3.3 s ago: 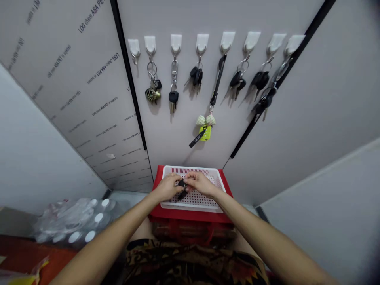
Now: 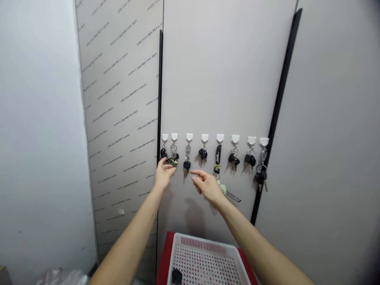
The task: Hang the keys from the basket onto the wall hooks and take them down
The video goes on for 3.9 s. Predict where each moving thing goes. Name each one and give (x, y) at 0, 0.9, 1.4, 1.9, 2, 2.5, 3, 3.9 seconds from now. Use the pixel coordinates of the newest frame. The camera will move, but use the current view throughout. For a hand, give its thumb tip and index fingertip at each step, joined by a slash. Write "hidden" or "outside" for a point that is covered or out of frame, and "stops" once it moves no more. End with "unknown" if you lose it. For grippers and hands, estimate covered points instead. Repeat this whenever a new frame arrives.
small black key bunch: (163, 153) (164, 156) (196, 241) (218, 257) stops
key bunch with brass charms: (173, 158) (169, 158) (195, 259) (188, 256) stops
black keys on a silver clip: (187, 162) (187, 162) (187, 162) (188, 146) (189, 139) (195, 226) (205, 256) (205, 256)
black key bunch on a small ring: (203, 154) (203, 154) (203, 154) (203, 150) (206, 146) (203, 224) (218, 257) (218, 257)
black key bunch on a ring: (234, 160) (234, 160) (234, 160) (234, 160) (234, 160) (234, 160) (234, 160) (227, 172)
left hand: (177, 168)/(169, 157) (165, 150)/(167, 150) (191, 222)/(192, 213) (190, 148)/(188, 147) (188, 140)/(187, 137) (196, 217)/(199, 218) (211, 210)/(209, 203) unknown
right hand: (191, 176)/(189, 169) (171, 149)/(171, 155) (203, 215)/(200, 218) (210, 145)/(208, 148) (212, 139)/(209, 142) (203, 208)/(200, 213) (235, 192)/(229, 189) (236, 165)/(236, 175)

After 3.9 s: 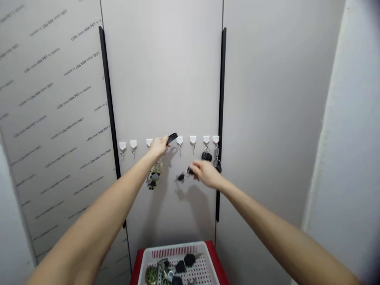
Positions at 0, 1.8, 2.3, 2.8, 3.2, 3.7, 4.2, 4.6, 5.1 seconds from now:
key bunch on a carabiner: (217, 164) (215, 166) (217, 164) (220, 149) (219, 170) (217, 167) (220, 150) (194, 238) outside
right hand: (190, 167)/(191, 176) (215, 164)/(216, 161) (218, 160)/(217, 156) (222, 142)/(220, 143) (224, 159)/(222, 161) (217, 157)/(216, 161) (223, 142)/(222, 146) (195, 222)/(198, 231) (188, 219)/(195, 237)

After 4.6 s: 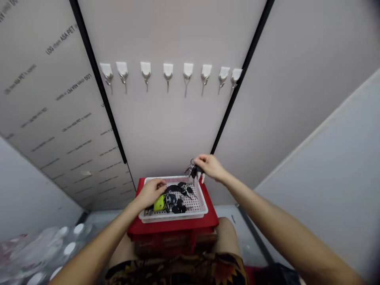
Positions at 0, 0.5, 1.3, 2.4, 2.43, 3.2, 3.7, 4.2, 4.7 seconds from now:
key bunch on a carabiner: (195, 170) (196, 200) (196, 200) (190, 189) (191, 189) (209, 148) (223, 117) (227, 111) (225, 116)
left hand: (166, 187)/(167, 187) (170, 160)/(170, 169) (174, 122)/(177, 146) (192, 185)/(184, 190) (193, 185)/(185, 190) unknown
right hand: (196, 160)/(197, 166) (190, 156)/(194, 170) (201, 119)/(197, 142) (191, 187)/(189, 188) (192, 187)/(190, 188) unknown

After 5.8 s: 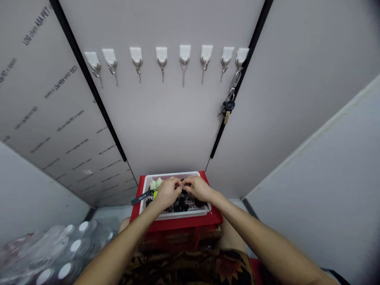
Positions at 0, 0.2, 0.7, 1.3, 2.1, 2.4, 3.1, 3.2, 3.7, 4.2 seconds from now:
black key bunch on a ring: hidden hidden hidden hidden (200, 203) (200, 202) (186, 183) (185, 182) (200, 112) (201, 84)
black key bunch on a large ring: (183, 194) (181, 183) (199, 133) (216, 86) (220, 90) stops
left hand: (180, 187)/(182, 188) (182, 172)/(184, 174) (197, 136)/(200, 133) (205, 109)/(203, 97) (195, 207)/(200, 201) (197, 208)/(201, 201) (184, 178)/(182, 178) (182, 176)/(181, 178) (196, 128)/(198, 113) (191, 104)/(191, 90)
right hand: (185, 188)/(180, 188) (186, 174)/(185, 179) (207, 116)/(202, 122) (231, 71)/(226, 73) (207, 206)/(200, 202) (203, 196)/(201, 199) (194, 179)/(189, 181) (193, 175)/(191, 179) (207, 102)/(204, 106) (212, 76)/(208, 72)

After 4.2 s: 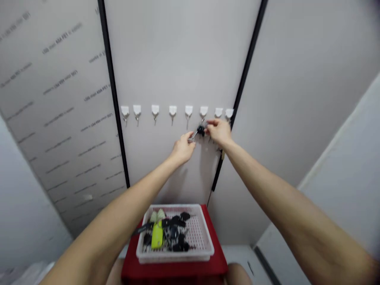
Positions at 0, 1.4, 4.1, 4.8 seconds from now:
lanyard keychain with neon tag: (157, 232) (166, 223) (182, 162) (182, 162)
left hand: (193, 144)/(193, 134) (174, 198)/(178, 192) (161, 225)/(168, 218) (154, 226)/(157, 231)
right hand: (209, 125)/(206, 122) (175, 188)/(175, 182) (185, 217)/(176, 214) (176, 222)/(172, 222)

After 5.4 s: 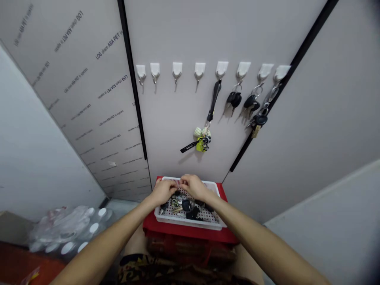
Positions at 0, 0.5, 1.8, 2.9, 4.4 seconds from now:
key bunch with brass charms: (176, 197) (176, 199) (195, 105) (194, 109) (194, 109)
black keys on a silver clip: (186, 205) (186, 205) (186, 205) (189, 206) (181, 183)
left hand: (175, 189)/(178, 189) (170, 196)/(173, 196) (194, 85)/(195, 86) (185, 211)/(186, 205) (182, 186)/(182, 183)
right hand: (181, 185)/(180, 187) (180, 201)/(176, 195) (203, 83)/(198, 80) (190, 199)/(190, 196) (192, 176)/(189, 174)

